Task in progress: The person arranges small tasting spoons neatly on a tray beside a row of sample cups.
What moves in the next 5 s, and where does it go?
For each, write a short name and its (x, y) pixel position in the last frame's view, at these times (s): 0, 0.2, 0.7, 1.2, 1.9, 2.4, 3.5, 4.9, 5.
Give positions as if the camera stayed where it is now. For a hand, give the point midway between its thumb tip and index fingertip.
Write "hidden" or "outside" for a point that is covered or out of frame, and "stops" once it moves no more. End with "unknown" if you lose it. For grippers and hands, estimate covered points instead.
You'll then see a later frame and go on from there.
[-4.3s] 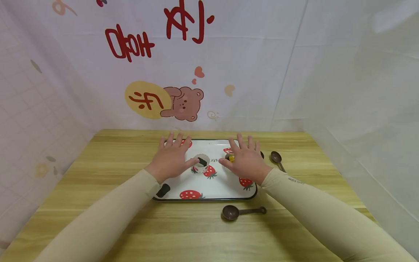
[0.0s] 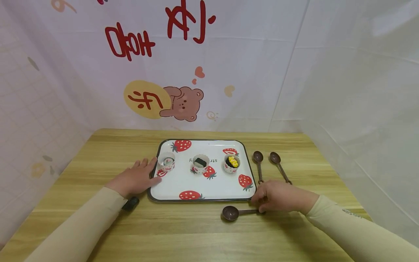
dark brown tasting spoon: (240, 213) (240, 213) (240, 213) (240, 213) (240, 214) (239, 216) (226, 194) (209, 170) (208, 170)
right hand: (256, 210) (256, 211) (254, 216) (255, 215) (255, 216) (256, 217) (244, 206) (221, 190) (219, 189)

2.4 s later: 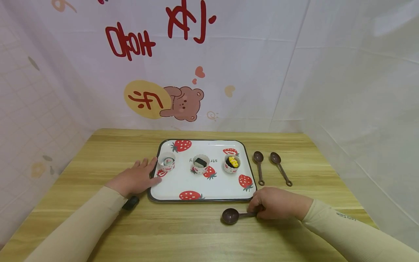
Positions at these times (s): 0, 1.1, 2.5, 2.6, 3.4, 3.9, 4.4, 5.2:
dark brown tasting spoon: (240, 216) (226, 194) (210, 170) (208, 170) (196, 167) (195, 164) (192, 162) (187, 161)
right hand: (257, 218) (245, 206) (221, 190) (219, 189) (207, 187) (201, 186) (197, 184) (192, 184)

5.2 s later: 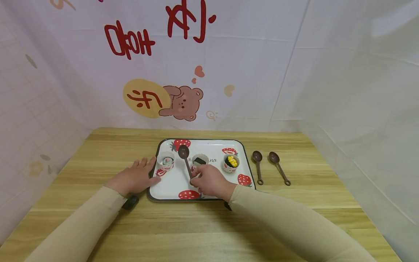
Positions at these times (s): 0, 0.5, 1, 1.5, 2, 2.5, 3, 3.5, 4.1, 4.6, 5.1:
dark brown tasting spoon: (186, 161) (183, 162) (183, 161) (183, 162) (180, 165) stops
right hand: (191, 184) (188, 183) (185, 181) (183, 183) (181, 185) (180, 185) (181, 187) (180, 188) (181, 188) (183, 180) (191, 174)

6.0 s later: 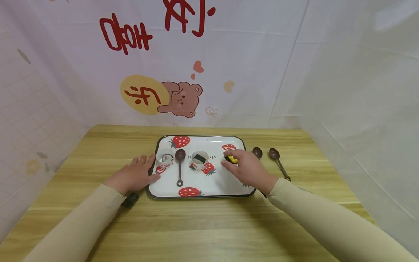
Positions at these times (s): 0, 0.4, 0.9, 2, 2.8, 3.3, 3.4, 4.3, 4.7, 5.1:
right hand: (223, 160) (231, 160) (243, 158) (265, 158) (275, 163) (282, 167) (283, 168) (285, 173) stops

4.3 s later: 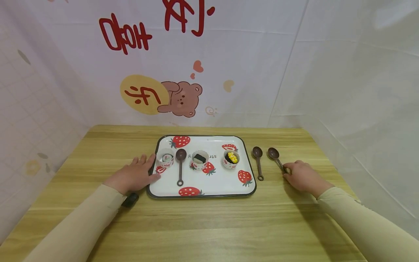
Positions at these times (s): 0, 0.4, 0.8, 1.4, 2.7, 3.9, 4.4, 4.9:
dark brown tasting spoon: (278, 161) (276, 162) (276, 162) (278, 160) (261, 149) (236, 152) (224, 156) (218, 157)
right hand: (285, 173) (285, 173) (284, 173) (286, 176) (267, 167) (241, 173) (228, 177) (221, 179)

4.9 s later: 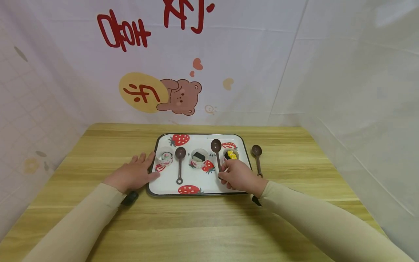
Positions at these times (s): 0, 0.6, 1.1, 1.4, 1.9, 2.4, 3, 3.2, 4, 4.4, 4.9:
dark brown tasting spoon: (217, 155) (215, 157) (214, 159) (215, 160) stops
right hand: (221, 177) (218, 179) (217, 179) stops

